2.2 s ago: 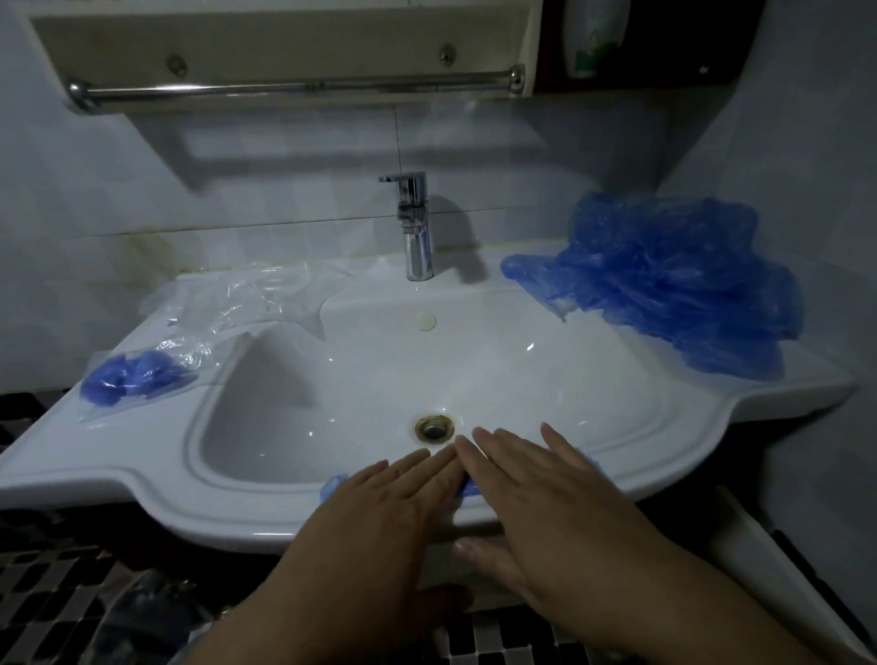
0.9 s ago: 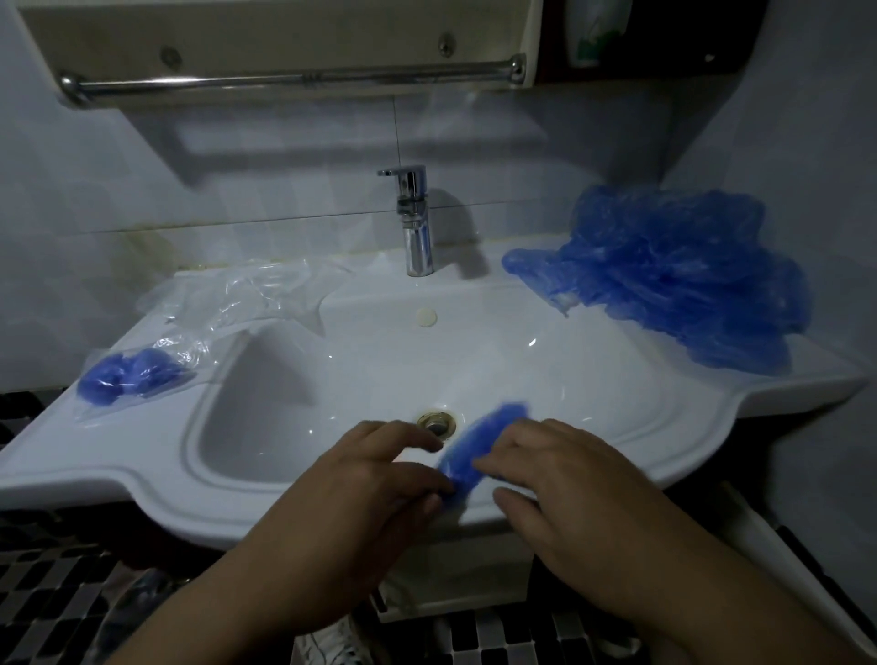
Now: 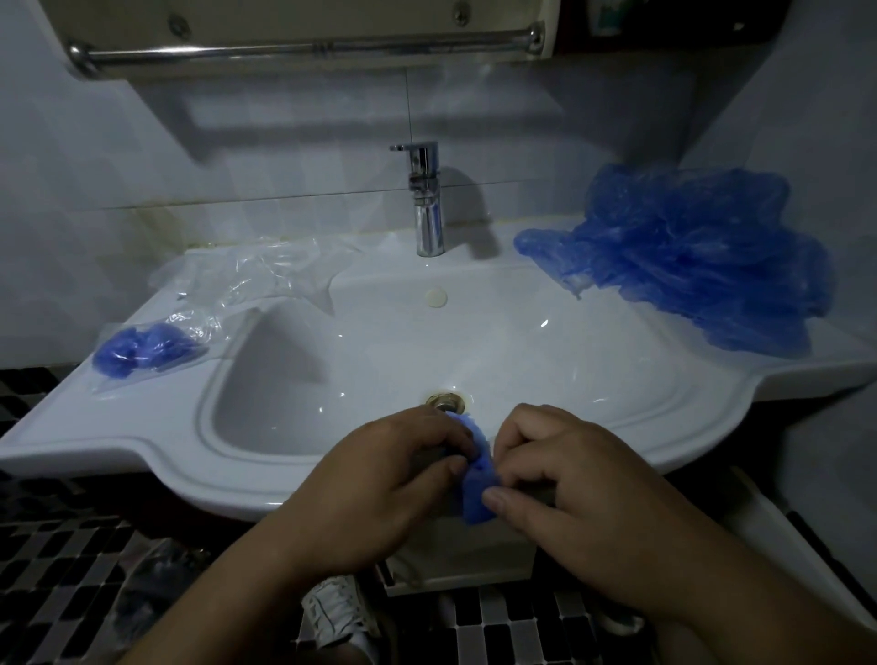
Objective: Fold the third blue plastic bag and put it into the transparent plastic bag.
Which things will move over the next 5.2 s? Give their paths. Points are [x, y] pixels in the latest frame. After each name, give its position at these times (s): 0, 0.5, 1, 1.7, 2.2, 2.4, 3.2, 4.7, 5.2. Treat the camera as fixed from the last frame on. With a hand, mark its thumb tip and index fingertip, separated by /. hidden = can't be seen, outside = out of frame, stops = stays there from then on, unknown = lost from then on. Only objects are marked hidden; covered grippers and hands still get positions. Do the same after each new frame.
blue plastic bag: [476, 470] [479, 474] [474, 451] [470, 441] [471, 435] [468, 434] [470, 443] [467, 467] [464, 464]
left hand: [463, 460]/[478, 453] [477, 485]/[472, 449] [450, 505]/[474, 474] [465, 463]/[465, 474] [479, 467]/[461, 488] [473, 459]/[447, 453] [427, 485]/[468, 465] [473, 495]/[464, 478] [455, 417]/[434, 457]
right hand: [480, 499]/[520, 524] [479, 531]/[509, 492] [479, 482]/[497, 500] [468, 486]/[471, 467] [483, 457]/[504, 486] [470, 452]/[493, 463] [487, 471]/[470, 476] [461, 492]/[465, 475] [456, 432]/[468, 443]

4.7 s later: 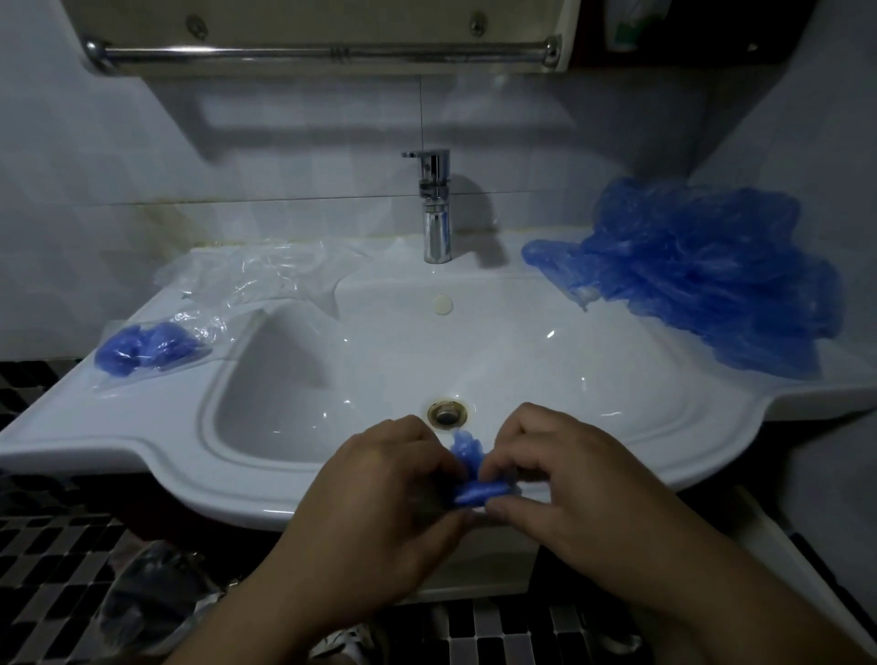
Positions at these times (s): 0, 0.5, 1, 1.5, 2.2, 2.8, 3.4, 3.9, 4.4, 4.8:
blue plastic bag: [476, 481] [471, 477] [464, 460] [410, 383] [415, 385] [426, 405] [421, 395] [459, 389] [460, 387] [455, 395]
transparent zip bag with blue rolls: [155, 347] [155, 347] [155, 347] [155, 347] [246, 337] [401, 396] [401, 410] [440, 421] [437, 420] [429, 423]
left hand: [482, 510]/[471, 492] [463, 429]/[441, 469] [453, 420]/[445, 461] [405, 385]/[414, 420] [273, 342]/[251, 305] [437, 429]/[442, 395] [427, 350]/[459, 364] [430, 335]/[442, 342] [422, 319]/[432, 332] [422, 322]/[433, 331]
right hand: [469, 506]/[472, 489] [464, 444]/[476, 456] [462, 454]/[453, 446] [410, 379]/[407, 365] [413, 388]/[414, 362] [435, 401]/[416, 387] [451, 381]/[441, 356] [490, 364]/[500, 354] [498, 352]/[499, 347] [493, 362]/[499, 334]

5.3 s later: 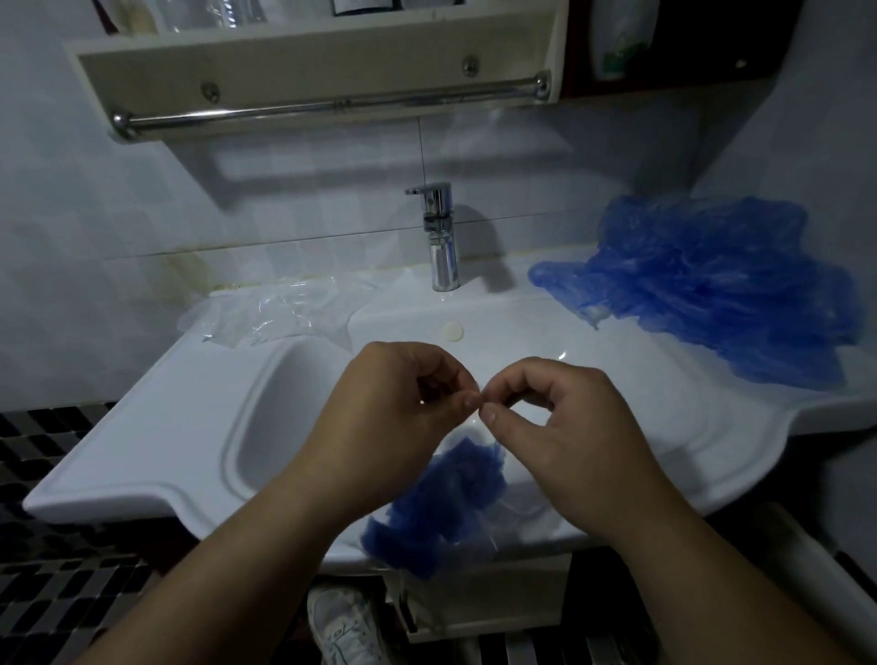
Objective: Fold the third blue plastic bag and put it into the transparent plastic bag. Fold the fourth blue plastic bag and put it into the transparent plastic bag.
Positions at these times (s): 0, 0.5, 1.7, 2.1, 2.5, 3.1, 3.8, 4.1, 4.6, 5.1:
blue plastic bag: [473, 470] [473, 443] [450, 375] hidden hidden hidden hidden hidden hidden hidden
transparent zip bag with blue rolls: [440, 500] [445, 480] [449, 415] [393, 346] [396, 282] stops
blue plastic bag: hidden hidden hidden hidden hidden hidden [738, 239] [794, 198] [607, 300] [528, 357]
left hand: [484, 384]/[488, 396] [448, 367]/[454, 376] [423, 346]/[410, 331] [391, 357]/[392, 349] [387, 285]/[385, 276] [504, 293]/[504, 281] [693, 266]/[730, 256] [731, 210]/[763, 164] [526, 323]/[534, 320] [513, 440]/[481, 399]
right hand: [476, 399]/[481, 405] [494, 398]/[487, 409] [482, 408]/[475, 419] [491, 374]/[487, 379] [521, 345]/[515, 352] [607, 342]/[601, 357] [685, 347]/[679, 327] [679, 348]/[665, 342] [638, 324]/[597, 317] [615, 326]/[569, 312]

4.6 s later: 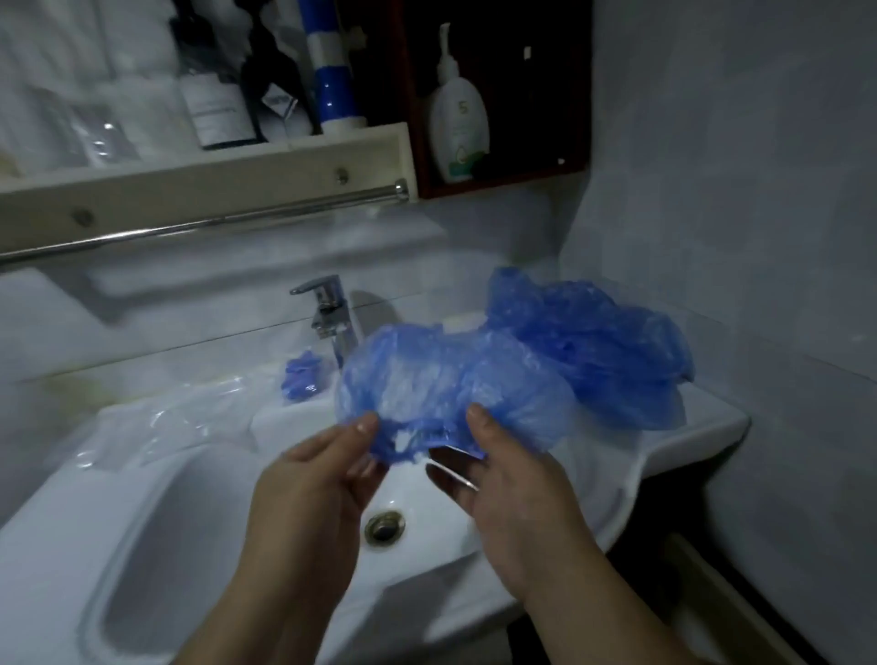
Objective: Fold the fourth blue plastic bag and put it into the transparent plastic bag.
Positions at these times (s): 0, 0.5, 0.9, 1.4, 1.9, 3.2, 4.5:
blue plastic bag: [449, 389] [385, 456] [356, 450] [397, 441] [411, 454] [413, 645] [382, 594]
left hand: [373, 426]/[389, 417] [356, 553]/[343, 506] [343, 540]/[339, 485] [341, 521]/[358, 497] [356, 555]/[353, 505] [357, 646]/[375, 622] [286, 554]/[263, 521]
right hand: [469, 413]/[455, 401] [462, 412]/[428, 400] [403, 460]/[379, 445] [425, 451]/[416, 425] [454, 433]/[437, 416] [471, 493]/[474, 461] [443, 509]/[438, 482]

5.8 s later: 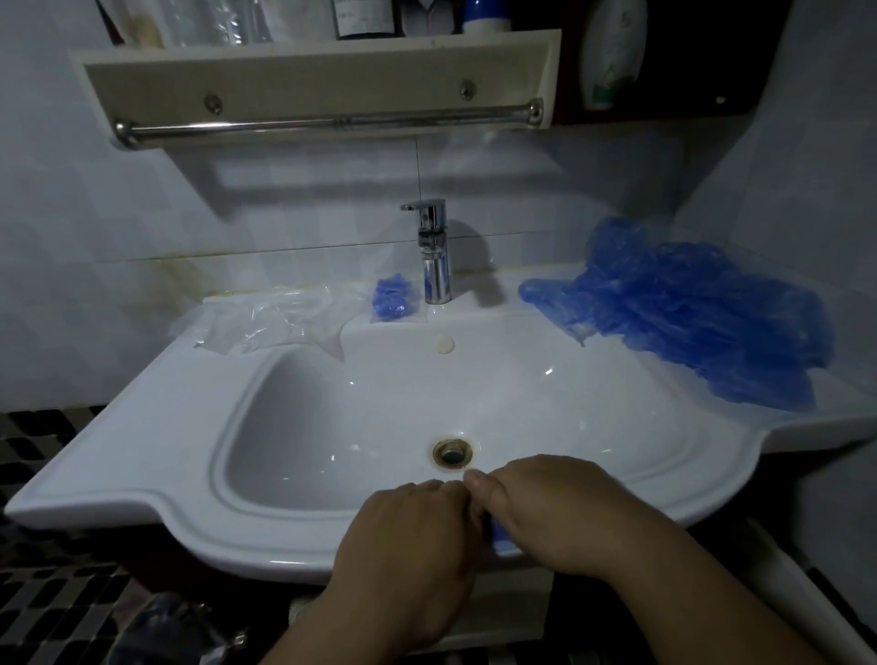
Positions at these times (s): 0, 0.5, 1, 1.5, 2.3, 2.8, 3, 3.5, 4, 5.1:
blue plastic bag: [493, 529] [481, 515] [537, 522] [499, 500] [512, 505] [568, 483] [494, 517] [502, 527] [514, 515] [514, 507]
left hand: [485, 498]/[480, 507] [520, 591]/[507, 467] [482, 571]/[488, 556] [423, 486]/[421, 464] [543, 558]/[506, 449] [512, 581]/[505, 511] [509, 564]/[492, 474] [503, 580]/[490, 515] [482, 522]/[475, 520] [539, 588]/[521, 463]
right hand: [473, 489]/[474, 515] [504, 477]/[515, 490] [569, 598]/[531, 493] [555, 465]/[548, 458] [571, 441]/[547, 416] [465, 571]/[447, 449] [486, 565]/[482, 469] [513, 567]/[500, 451] [541, 534]/[527, 496] [520, 476]/[521, 460]

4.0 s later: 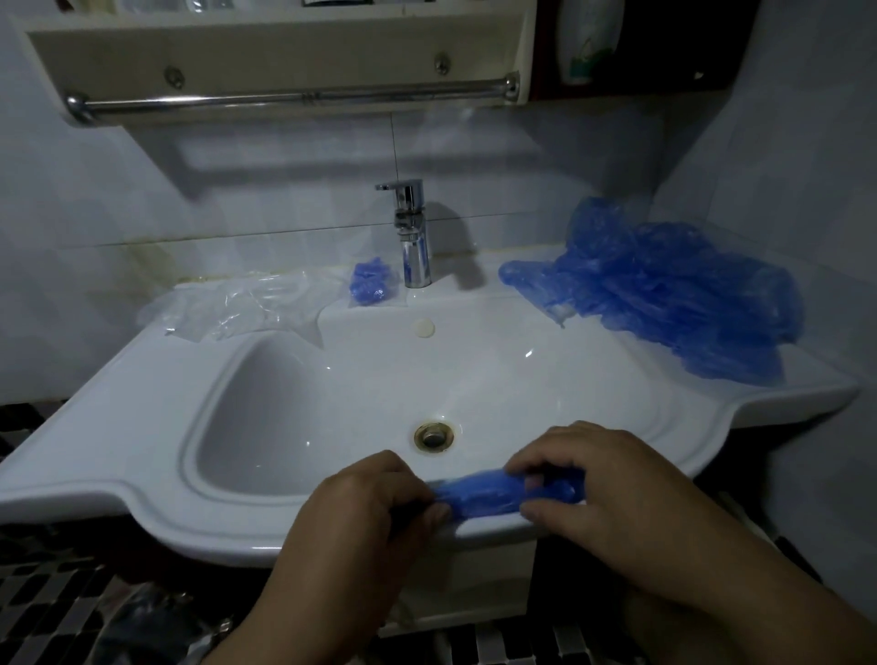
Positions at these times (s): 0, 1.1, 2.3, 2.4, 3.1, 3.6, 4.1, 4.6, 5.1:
blue plastic bag: [486, 494] [488, 487] [450, 493] [469, 490] [457, 525] [459, 513] [462, 505] [457, 498] [458, 477]
left hand: [454, 502]/[448, 500] [512, 565]/[495, 443] [446, 560]/[450, 435] [450, 577]/[470, 481] [451, 505]/[471, 501] [443, 513]/[467, 494] [466, 516]/[471, 493] [448, 529]/[470, 495] [458, 508]/[471, 505]
right hand: [514, 512]/[499, 475] [495, 456]/[496, 441] [489, 547]/[472, 443] [485, 541]/[472, 438] [506, 508]/[472, 499] [463, 569]/[449, 564] [460, 537]/[495, 548] [456, 550]/[467, 539] [455, 512]/[474, 520]

